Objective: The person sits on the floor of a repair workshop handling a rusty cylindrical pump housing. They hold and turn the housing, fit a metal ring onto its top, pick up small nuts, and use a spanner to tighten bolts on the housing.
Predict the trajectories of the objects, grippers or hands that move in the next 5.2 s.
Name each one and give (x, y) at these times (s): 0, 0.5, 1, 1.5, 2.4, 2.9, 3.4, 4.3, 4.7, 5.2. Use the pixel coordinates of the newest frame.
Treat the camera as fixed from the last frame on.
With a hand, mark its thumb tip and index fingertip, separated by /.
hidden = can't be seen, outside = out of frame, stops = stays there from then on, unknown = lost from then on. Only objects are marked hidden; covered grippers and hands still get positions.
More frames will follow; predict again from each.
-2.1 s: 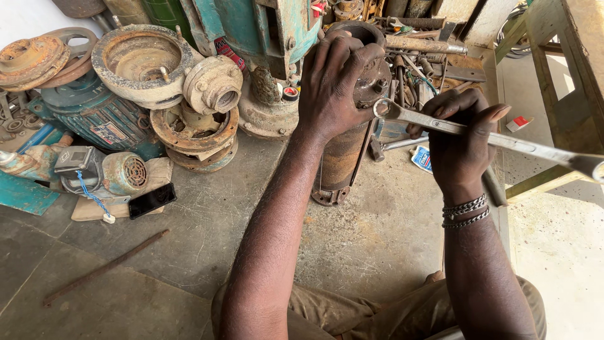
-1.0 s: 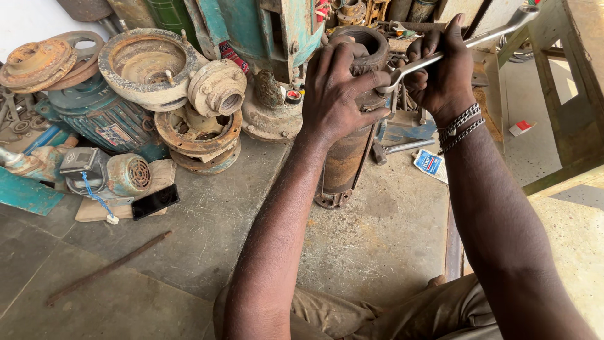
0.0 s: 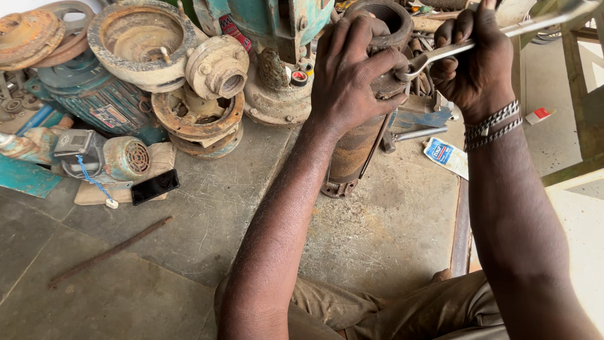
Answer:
silver double-ended ring spanner: (491, 36) (501, 61) (506, 86) (405, 150) (471, 30) (504, 91) (529, 104) (487, 118) (518, 113) (478, 39)
left hand: (403, 92)/(397, 69) (399, 96)/(395, 66) (398, 94)/(397, 51) (400, 79)/(389, 30) (400, 91)/(397, 26) (403, 94)/(397, 23) (401, 91)/(396, 25) (405, 95)/(394, 23) (399, 91)/(394, 24) (400, 91)/(394, 23)
right hand: outside/(466, 42) (494, 26)/(472, 53) (510, 38)/(471, 70) (431, 89)/(455, 109) outside/(479, 33) (548, 57)/(496, 97) outside/(521, 98) (537, 94)/(476, 114) (592, 110)/(514, 111) outside/(485, 41)

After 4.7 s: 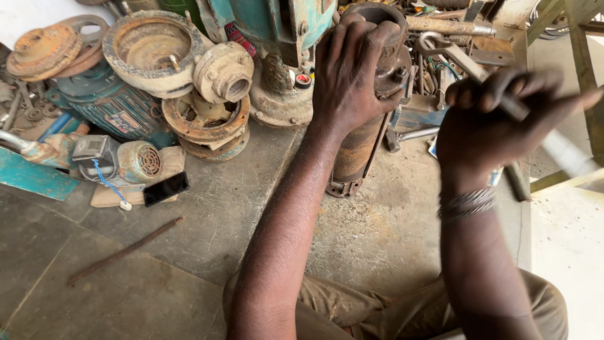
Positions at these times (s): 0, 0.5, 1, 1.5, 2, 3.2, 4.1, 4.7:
rusty cylindrical pump housing: (365, 118) (365, 117) (364, 118) (365, 117) hidden (349, 91) (352, 87) (364, 82)
silver double-ended ring spanner: (514, 109) (476, 37) (494, 94) (522, 146) (513, 175) hidden hidden (506, 190)
right hand: (587, 103)/(510, 106) outside/(483, 39) (534, 64)/(492, 91) (562, 158)/(513, 135) (501, 169)/(476, 174) (305, 36)/(343, 23) (341, 105)/(371, 103) (537, 185)/(491, 190)

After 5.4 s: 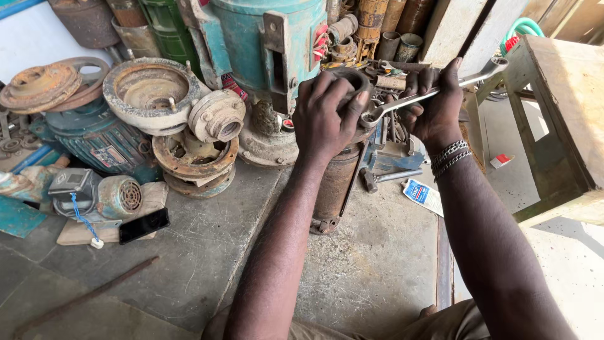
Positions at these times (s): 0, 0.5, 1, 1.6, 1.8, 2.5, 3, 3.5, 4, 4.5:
rusty cylindrical pump housing: (341, 156) (341, 155) (342, 155) (341, 153) (342, 152) (342, 151) (343, 150) (348, 141) (348, 127) (342, 149)
silver double-ended ring spanner: (436, 92) (443, 101) (449, 175) (429, 92) (436, 94) (393, 176) (500, 177) (397, 232) (386, 228) (386, 228)
small hammer with shiny steel handle: (387, 178) (387, 178) (387, 178) (387, 178) (387, 178) (387, 178) (387, 178) (387, 178) (387, 176) (438, 150)
left hand: (367, 94)/(349, 97) (376, 105)/(352, 91) (373, 93)/(351, 92) (366, 90)/(350, 96) (372, 93)/(351, 95) (373, 92)/(349, 95) (365, 91)/(346, 99) (362, 103)/(338, 100) (355, 115)/(341, 101) (365, 113)/(314, 67)
right hand: (462, 56)/(428, 89) (467, 68)/(434, 104) (483, 158)/(438, 152) (450, 53)/(433, 94) (462, 67)/(438, 100) (435, 258)/(394, 230) (531, 271)/(485, 228) (353, 226)/(366, 233) (371, 177)/(371, 170) (420, 155)/(410, 136)

